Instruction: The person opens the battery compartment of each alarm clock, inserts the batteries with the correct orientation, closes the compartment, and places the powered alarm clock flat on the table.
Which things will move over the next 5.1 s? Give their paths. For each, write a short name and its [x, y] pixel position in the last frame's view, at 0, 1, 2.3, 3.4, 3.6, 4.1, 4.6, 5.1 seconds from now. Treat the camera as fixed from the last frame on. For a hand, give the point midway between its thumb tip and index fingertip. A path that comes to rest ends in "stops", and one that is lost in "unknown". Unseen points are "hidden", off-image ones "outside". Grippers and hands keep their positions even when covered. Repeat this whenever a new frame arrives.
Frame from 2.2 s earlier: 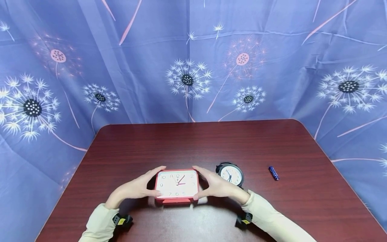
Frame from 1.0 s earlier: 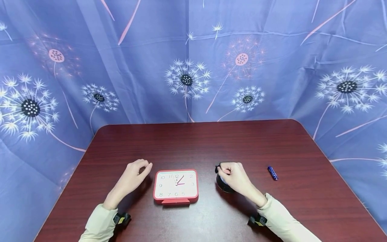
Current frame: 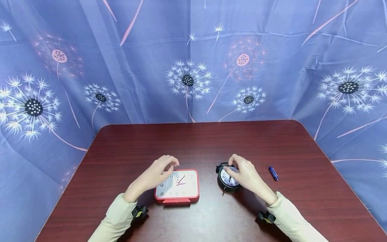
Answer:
black round twin-bell alarm clock with white back: [229, 177] [229, 177] [232, 177] [231, 175] [231, 175] [230, 173] [229, 170] [229, 168]
left hand: [177, 167] [206, 175] [225, 177] [228, 178] [228, 177] [229, 175] [228, 171] [227, 166]
right hand: [230, 168] [229, 177] [235, 177] [233, 178] [233, 178] [232, 176] [234, 172] [236, 169]

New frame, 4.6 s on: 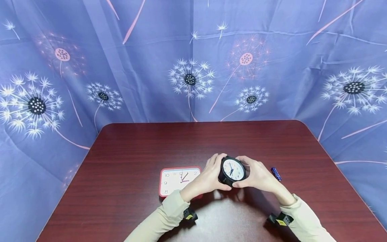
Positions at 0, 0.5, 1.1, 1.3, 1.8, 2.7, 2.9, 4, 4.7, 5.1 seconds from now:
black round twin-bell alarm clock with white back: [232, 171] [231, 169] [230, 166] [232, 166] [233, 167] [233, 169] [234, 170] [236, 178] [237, 176] [237, 173]
left hand: [230, 171] [229, 166] [232, 165] [233, 164] [234, 164] [235, 168] [235, 169] stops
right hand: [236, 173] [238, 170] [237, 169] [237, 170] [238, 171] [241, 165] [239, 165] [236, 174] [237, 174] [240, 171]

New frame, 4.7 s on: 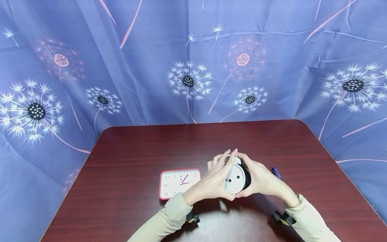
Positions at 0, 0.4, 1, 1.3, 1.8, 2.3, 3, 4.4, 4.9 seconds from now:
left hand: [238, 173] [236, 171] [236, 170] [236, 172] [234, 175] [233, 175] [232, 177] [234, 181] [234, 181]
right hand: [236, 175] [239, 172] [240, 173] [240, 174] [240, 176] [239, 177] [238, 179] [235, 179] [234, 184]

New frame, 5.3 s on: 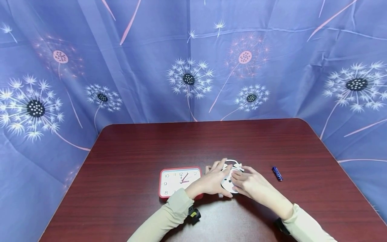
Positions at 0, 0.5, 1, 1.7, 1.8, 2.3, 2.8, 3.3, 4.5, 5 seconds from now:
white battery compartment cover: [230, 186] [231, 185] [229, 183] [229, 182] [229, 182] [230, 180] [241, 169] [253, 166] [252, 182] [255, 185]
right hand: [234, 184] [234, 183] [235, 186] [235, 187] [235, 186] [239, 185] [244, 171] [257, 167] [258, 187] [259, 175]

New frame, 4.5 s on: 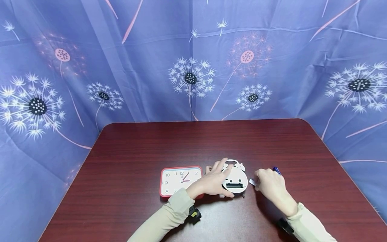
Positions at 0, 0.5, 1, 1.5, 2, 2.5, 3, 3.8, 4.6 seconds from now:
blue AA battery: [277, 171] hidden hidden hidden [268, 171] [261, 165] [258, 162] [249, 167] [243, 177]
right hand: [259, 187] [261, 175] [272, 169] [276, 174] [272, 171] [261, 164] [257, 161] [247, 169] [240, 184]

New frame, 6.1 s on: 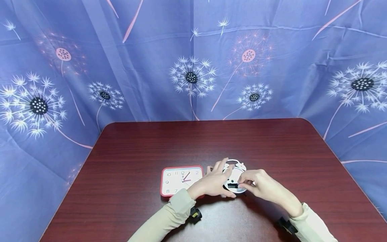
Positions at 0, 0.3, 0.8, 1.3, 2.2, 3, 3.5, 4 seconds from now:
right hand: [242, 186] [242, 186] [245, 187] [244, 188] [243, 187] [242, 174] [242, 177] [243, 178]

